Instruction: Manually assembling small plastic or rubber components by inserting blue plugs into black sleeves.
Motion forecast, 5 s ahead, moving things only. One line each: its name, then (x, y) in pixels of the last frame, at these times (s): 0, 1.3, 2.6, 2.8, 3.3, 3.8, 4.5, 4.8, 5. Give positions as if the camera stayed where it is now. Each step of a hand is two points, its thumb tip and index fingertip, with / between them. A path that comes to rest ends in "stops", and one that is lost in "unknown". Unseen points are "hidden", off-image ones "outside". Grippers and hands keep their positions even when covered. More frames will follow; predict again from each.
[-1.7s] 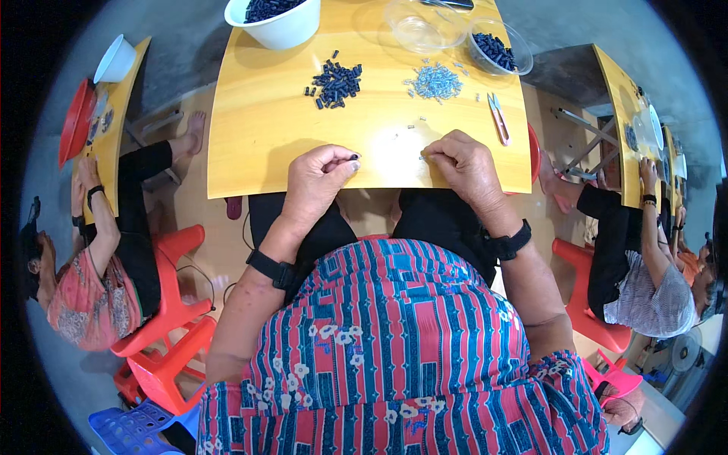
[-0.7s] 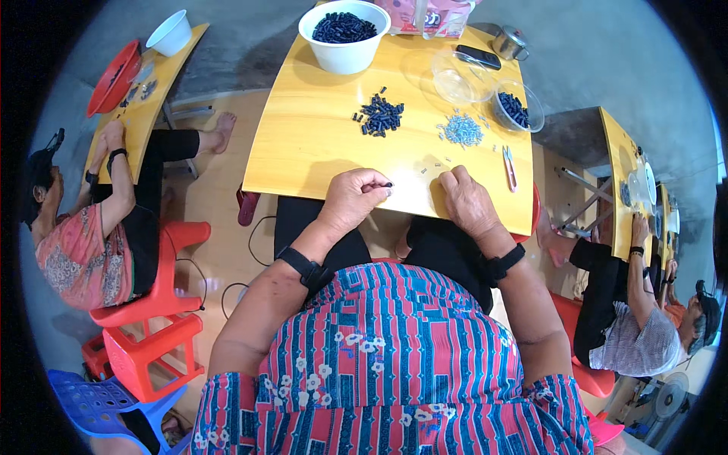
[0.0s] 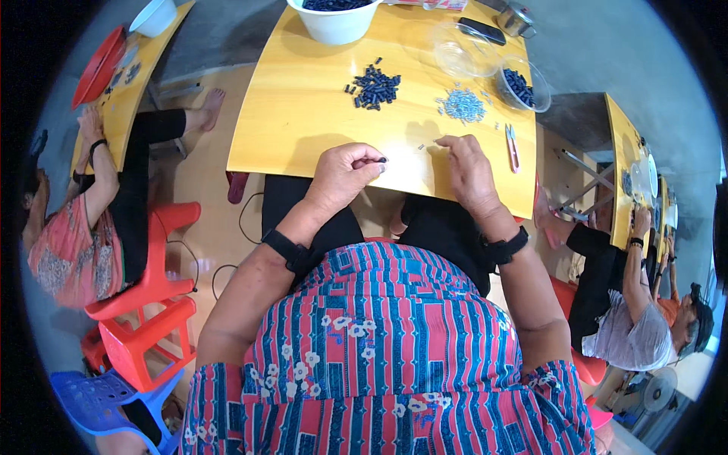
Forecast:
black sleeve: (381, 160) (383, 157) (377, 162) (381, 156) (386, 160) (387, 159) (374, 144) (363, 137) (370, 132)
small translucent blue plug: (421, 147) (390, 155) hidden hidden hidden hidden hidden hidden hidden
left hand: (380, 167)/(380, 163) (383, 163)/(384, 166) (380, 167)/(380, 168) (383, 163)/(382, 163) (383, 166)/(384, 164) (385, 165)/(387, 163) (374, 148)/(371, 145) (366, 142)/(362, 139) (370, 137)/(367, 134)
right hand: (442, 164)/(439, 155) (391, 154)/(381, 151) (389, 165)/(384, 161) (396, 145)/(392, 140) (391, 110)/(391, 105) (404, 122)/(402, 116) (395, 122)/(394, 117) (401, 122)/(392, 111) (406, 134)/(400, 127)

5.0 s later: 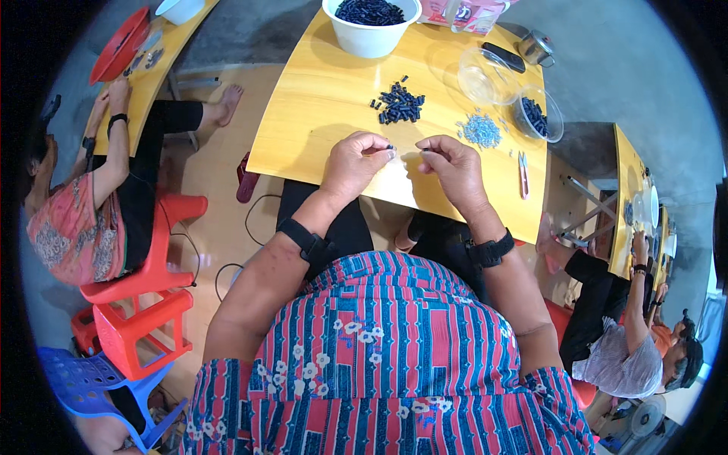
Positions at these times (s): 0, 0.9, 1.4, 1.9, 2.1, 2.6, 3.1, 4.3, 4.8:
black sleeve: (390, 148) (406, 172) (407, 174) (406, 175) (405, 175) (408, 178) (409, 179) (409, 186) (409, 189)
black sleeve: (412, 142) (409, 166) (409, 168) (408, 171) (408, 172) (411, 173) (411, 176) (411, 182) (413, 188)
left hand: (389, 153)/(386, 150) (405, 177)/(404, 176) (406, 180)/(406, 179) (405, 181)/(406, 182) (405, 180)/(406, 182) (404, 182)/(404, 182) (408, 185)/(407, 185) (409, 191)/(409, 192) (408, 195)/(410, 197)
right hand: (424, 153)/(419, 146) (414, 161)/(404, 156) (414, 164)/(405, 160) (412, 169)/(405, 164) (411, 171)/(406, 164) (416, 173)/(408, 165) (419, 176)/(409, 170) (420, 181)/(409, 176) (420, 184)/(409, 183)

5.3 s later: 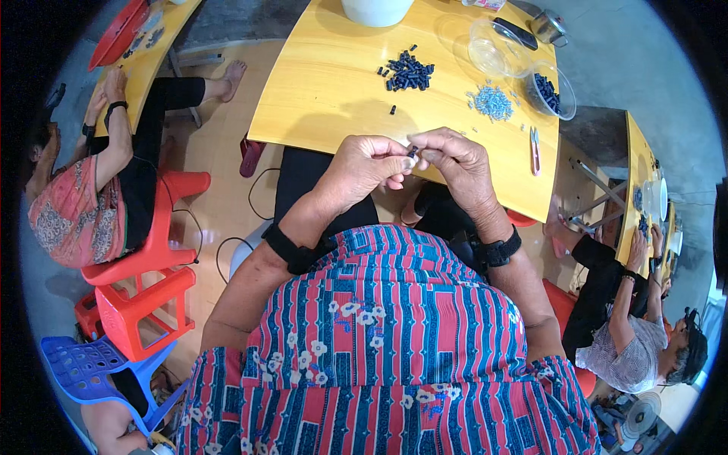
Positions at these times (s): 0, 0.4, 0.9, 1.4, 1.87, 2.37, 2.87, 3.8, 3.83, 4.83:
red thread snips: (535, 151) (535, 151) (535, 151) (535, 151) (535, 151) (535, 151) (535, 151) (535, 151) (534, 152) (529, 167)
left hand: (408, 160)/(410, 163) (409, 154)/(411, 156) (407, 148)/(413, 153) (406, 151)/(405, 151) (410, 157)/(408, 149) (404, 166)/(401, 143) (402, 170)/(400, 150) (404, 158)/(405, 160) (400, 154)/(402, 155) (380, 143)/(381, 140)
right hand: (423, 157)/(411, 143) (417, 161)/(413, 139) (409, 161)/(412, 137) (417, 156)/(413, 135) (399, 120)/(387, 102) (355, 157)/(357, 122) (349, 171)/(355, 131) (489, 131)/(493, 123) (510, 118)/(515, 111) (533, 128)/(560, 112)

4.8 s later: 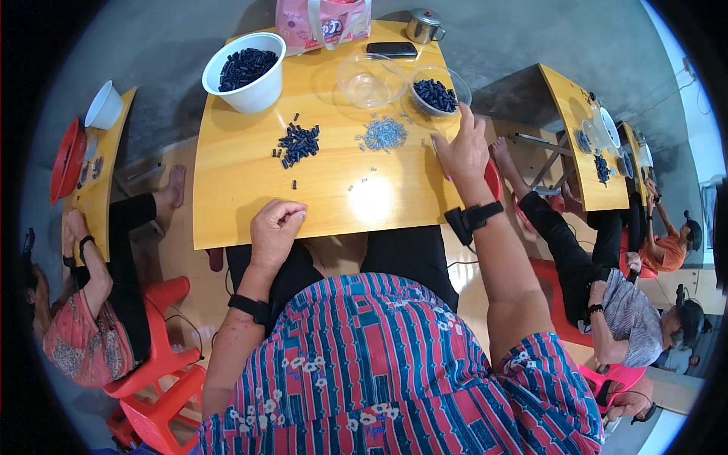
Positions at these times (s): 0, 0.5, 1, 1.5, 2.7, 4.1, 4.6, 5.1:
red thread snips: (445, 176) (446, 183) hidden hidden hidden (447, 193) stops
left hand: (301, 214)/(301, 210) (301, 214)/(302, 210) (300, 213)/(301, 210) (300, 215)/(301, 211) (301, 217)/(302, 213) (303, 197)/(290, 188) (302, 192)/(296, 192) (293, 179)/(284, 161)
right hand: (440, 134)/(458, 105) (443, 190)/(450, 171) (436, 149)/(433, 133) (423, 134)/(417, 114) (395, 130)/(394, 109) (346, 200)/(337, 196) (355, 192)/(351, 184) (332, 174)/(324, 168)

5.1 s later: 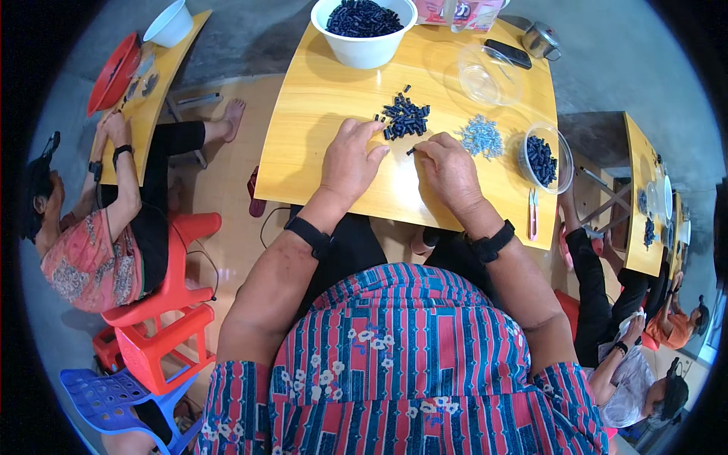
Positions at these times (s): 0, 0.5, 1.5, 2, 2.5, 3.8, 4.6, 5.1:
black sleeve: hidden (387, 146) (402, 189) (409, 190) (407, 186) (411, 185) stops
small translucent blue plug: hidden hidden hidden (449, 180) (447, 178) hidden hidden (416, 182)
left hand: (384, 150)/(379, 129) (387, 155)/(384, 140) (402, 195)/(402, 175) (408, 196)/(408, 191) (407, 194)/(404, 188) (408, 191)/(406, 187) (411, 193)/(408, 186) (415, 192)/(408, 188)
right hand: (426, 159)/(420, 150) (426, 175)/(420, 165) (411, 192)/(408, 184) (457, 179)/(456, 172) (457, 181)/(456, 178) (447, 186)/(440, 182) (444, 186)/(442, 180) (425, 184)/(423, 177)

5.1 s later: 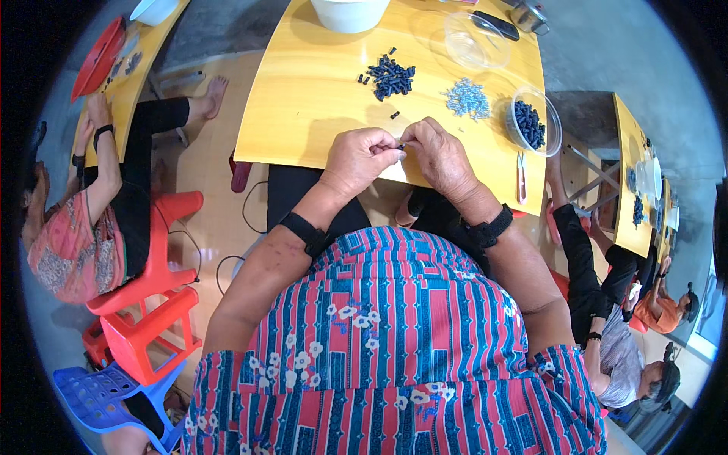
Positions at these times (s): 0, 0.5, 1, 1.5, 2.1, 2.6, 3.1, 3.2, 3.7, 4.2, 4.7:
black sleeve: (395, 115) (395, 115) (395, 115) (395, 115) hidden hidden (400, 138) stops
right hand: (411, 146)/(409, 139) (409, 152)/(411, 145) (410, 147)/(404, 141) (401, 152)/(401, 140) (403, 128)/(393, 120) (412, 128)/(404, 118) (406, 133)/(398, 130) stops

